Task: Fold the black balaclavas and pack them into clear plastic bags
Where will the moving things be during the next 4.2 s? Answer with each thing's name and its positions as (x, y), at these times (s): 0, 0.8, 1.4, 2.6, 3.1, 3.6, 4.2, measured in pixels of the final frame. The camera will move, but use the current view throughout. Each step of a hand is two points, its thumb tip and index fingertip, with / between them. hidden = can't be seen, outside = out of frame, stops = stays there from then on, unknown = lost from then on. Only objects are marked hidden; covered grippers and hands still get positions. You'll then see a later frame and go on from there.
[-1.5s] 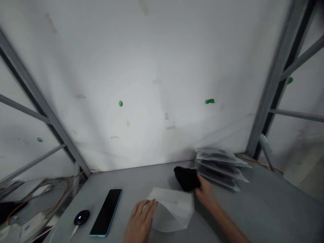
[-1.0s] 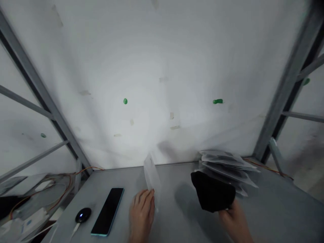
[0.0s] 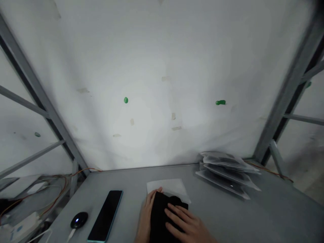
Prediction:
black balaclava: (165, 216) (170, 208) (172, 198) (166, 190) (161, 186) stops
clear plastic bag: (168, 190) (161, 187) stops
left hand: (156, 203)/(161, 191) (154, 216)/(165, 191) (155, 215)/(165, 192) (158, 196)/(161, 190) (152, 198)/(155, 197) (142, 205)/(148, 197) (145, 204)/(149, 203)
right hand: (173, 235)/(166, 224) (178, 211)/(163, 195) (165, 200)/(160, 190) (174, 192)/(171, 191) (175, 192)/(174, 192) (174, 190)/(173, 189) (149, 203)/(149, 204)

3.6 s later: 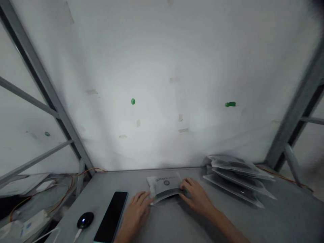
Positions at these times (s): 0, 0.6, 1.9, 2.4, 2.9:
black balaclava: (167, 188) (168, 188) (173, 195) stops
clear plastic bag: (165, 187) (166, 187) (172, 194) stops
left hand: (148, 207)/(155, 199) (151, 207)/(155, 205) (129, 212)/(125, 200) (120, 206)/(112, 197) (120, 207)/(110, 195)
right hand: (181, 194)/(181, 192) (156, 206)/(156, 207) (201, 208)/(196, 202) (201, 207)/(196, 203) (197, 200)/(193, 196)

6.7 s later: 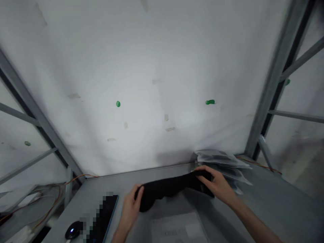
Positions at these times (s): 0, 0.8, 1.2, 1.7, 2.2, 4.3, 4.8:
black balaclava: (173, 186) (170, 185) (165, 185) stops
clear plastic bag: hidden hidden (214, 158) (168, 182) (146, 208) hidden outside
black balaclava: hidden hidden hidden (170, 184) (147, 208) outside (174, 236)
right hand: (199, 175)/(195, 172) (191, 187)/(191, 190) (225, 172)/(221, 160) (188, 191)/(185, 184) (166, 199)/(174, 210) outside/(184, 237) (202, 220)/(199, 220)

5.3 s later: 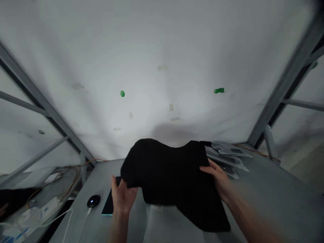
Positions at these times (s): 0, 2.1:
black balaclava: (175, 179) (161, 166)
left hand: (121, 172)/(129, 168) (173, 228)/(173, 218)
right hand: (198, 166)/(195, 161) (198, 190)/(209, 203)

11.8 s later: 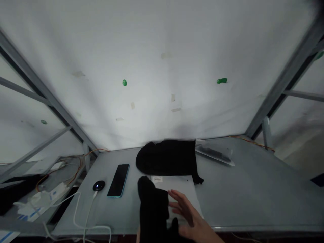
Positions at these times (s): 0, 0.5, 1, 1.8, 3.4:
black balaclava: hidden (174, 213) (186, 192) (168, 158) (168, 158)
right hand: (178, 225)/(171, 197) (202, 194)/(197, 197) (211, 164)/(209, 169) (193, 173)/(191, 175) (224, 163)/(223, 166)

